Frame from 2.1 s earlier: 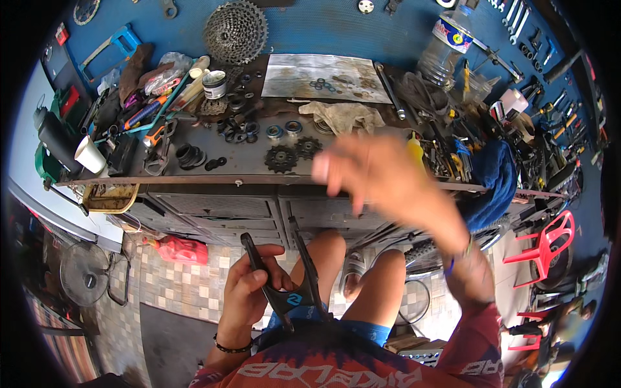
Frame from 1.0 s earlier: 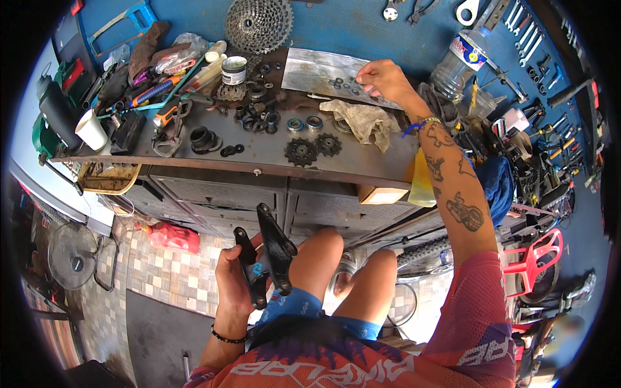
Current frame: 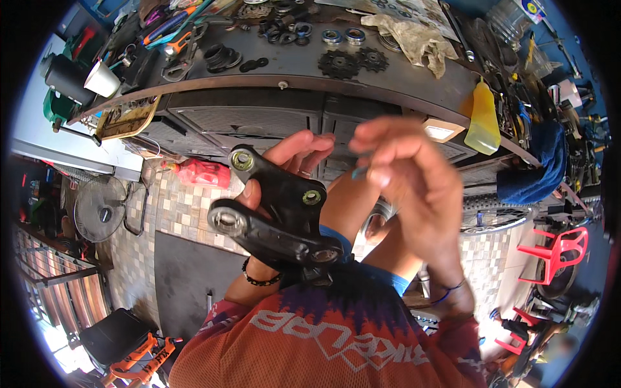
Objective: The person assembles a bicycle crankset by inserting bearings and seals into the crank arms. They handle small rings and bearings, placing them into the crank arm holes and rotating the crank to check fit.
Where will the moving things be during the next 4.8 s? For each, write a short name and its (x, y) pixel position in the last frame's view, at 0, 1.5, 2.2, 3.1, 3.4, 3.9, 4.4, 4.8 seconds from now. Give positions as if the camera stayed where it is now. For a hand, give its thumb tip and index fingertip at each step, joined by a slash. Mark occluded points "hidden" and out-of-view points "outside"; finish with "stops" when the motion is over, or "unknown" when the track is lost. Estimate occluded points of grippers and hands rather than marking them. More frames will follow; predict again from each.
black bicycle rocker link: (280, 215) (326, 231) (324, 235) (319, 237) (323, 240) (325, 239) (332, 251) (347, 237)
small blue bearing seal: (360, 173) hidden (340, 215) (336, 208) hidden hidden hidden hidden
left hand: (233, 188)/(300, 127) (258, 217)/(345, 167) (258, 219)/(344, 171) (259, 226)/(336, 166) (261, 231)/(340, 173) (264, 232)/(341, 171) (275, 249)/(342, 166) (332, 209)/(339, 200)
right hand: (365, 176)/(371, 161) (347, 230)/(358, 216) (345, 215)/(363, 196) (331, 221)/(348, 191) (332, 220)/(351, 198) (336, 216)/(351, 193) (335, 217)/(351, 194) (364, 203)/(377, 182)

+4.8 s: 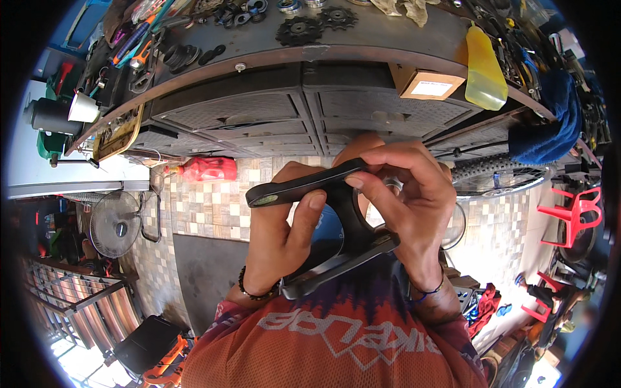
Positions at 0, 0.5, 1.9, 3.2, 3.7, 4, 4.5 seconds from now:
black bicycle rocker link: (340, 221) (339, 227) (359, 230) (351, 219) (301, 218) (294, 212) (304, 194)
left hand: (319, 191)/(327, 180) (315, 204)/(322, 189) (335, 208)/(342, 191) (334, 194)/(349, 187) (286, 181)/(286, 198) (274, 186)/(290, 186) (298, 170)/(312, 173)
right hand: (356, 179)/(366, 154) (347, 190)/(358, 162) (379, 196)/(387, 169) (382, 219)/(372, 190) (442, 233)/(427, 208) (501, 170)/(494, 126) outside

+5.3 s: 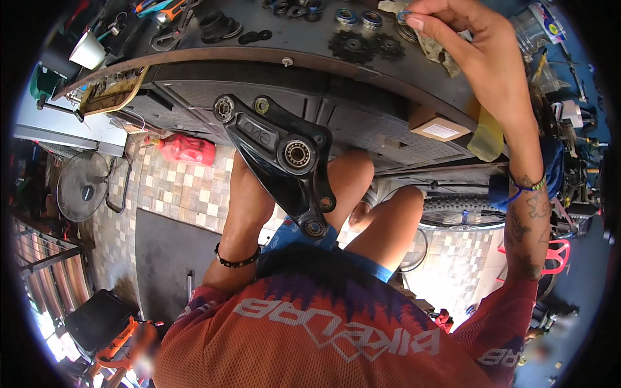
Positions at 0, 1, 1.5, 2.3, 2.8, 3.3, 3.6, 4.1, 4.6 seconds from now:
black bicycle rocker link: (283, 163) (309, 183) stops
small blue bearing seal: (403, 15) (422, 9) (427, 12) stops
left hand: (275, 147)/(278, 134) (309, 172)/(313, 172) (310, 168)/(304, 166) (309, 166)/(303, 165) (310, 167)/(303, 165) (311, 169)/(303, 165) (312, 169)/(305, 167) (316, 167)/(312, 167) (312, 166)/(311, 170)
right hand: (416, 13)/(421, 22) (422, 12)/(427, 12) (424, 6)/(432, 10) (412, 8)/(420, 8) (416, 4)/(422, 6) outside outside outside outside

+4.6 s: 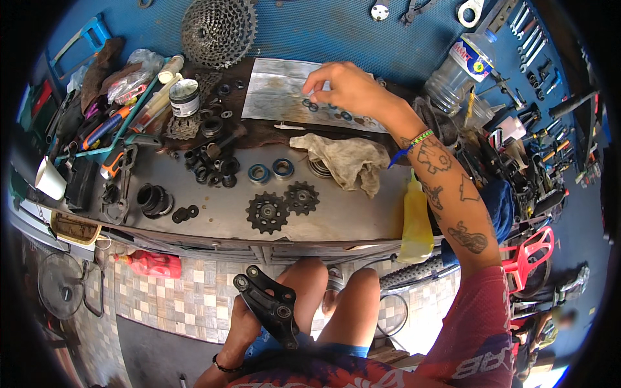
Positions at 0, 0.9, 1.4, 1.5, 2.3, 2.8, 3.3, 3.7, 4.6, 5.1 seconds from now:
right hand: (315, 97)/(311, 92) (331, 90)/(331, 87) (333, 108)/(334, 101) (332, 110)/(334, 103) (295, 110)/(294, 104) (324, 100)/(323, 94) (312, 99)/(313, 97) (301, 110)/(299, 106) (302, 117)/(299, 112) (311, 116)/(303, 112)

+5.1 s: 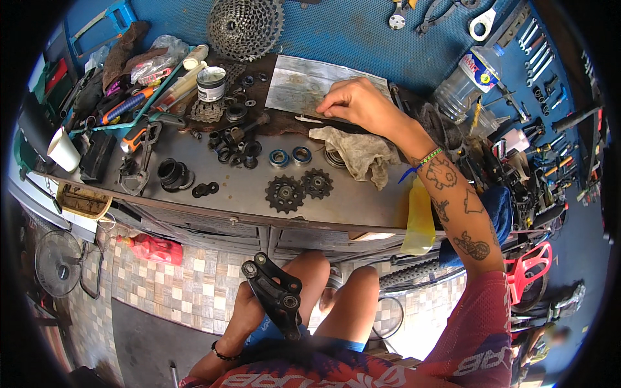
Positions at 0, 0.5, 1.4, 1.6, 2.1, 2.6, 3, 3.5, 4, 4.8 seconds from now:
right hand: (327, 113)/(320, 108) (332, 116)/(322, 109) (329, 95)/(328, 87) (326, 98)/(325, 89) (329, 103)/(333, 99) (337, 97)/(331, 94) (335, 110)/(326, 100) (332, 109)/(328, 103) (339, 111)/(331, 105) (342, 108)/(334, 103)

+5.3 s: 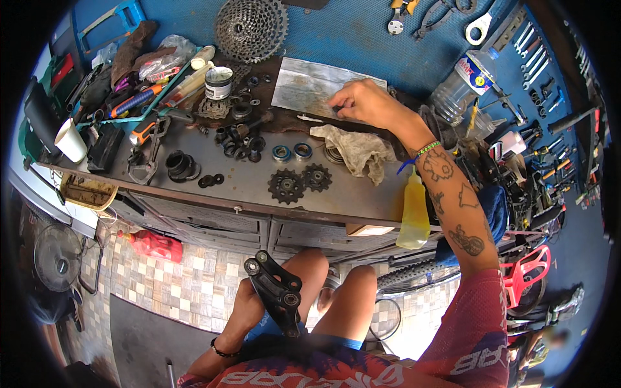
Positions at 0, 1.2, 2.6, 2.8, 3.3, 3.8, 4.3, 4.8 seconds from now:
black bicycle rocker link: (278, 292) (347, 193) (395, 194) stops
small blue bearing seal: (337, 109) (443, 223) (420, 295) (408, 295) (399, 295) (395, 303) (393, 302) (391, 299)
left hand: (275, 280)/(282, 275) (341, 162)/(308, 155) (405, 300)/(412, 285) (395, 294)/(402, 283) (387, 298)/(394, 284) (385, 309)/(394, 290) (383, 309)/(391, 291) (379, 302)/(388, 289)
right hand: (341, 113)/(332, 103) (449, 239)/(447, 208) (413, 298)/(442, 288) (403, 300)/(430, 292) (394, 301)/(422, 294) (387, 304)/(422, 294) (384, 306)/(420, 293) (382, 306)/(418, 290)

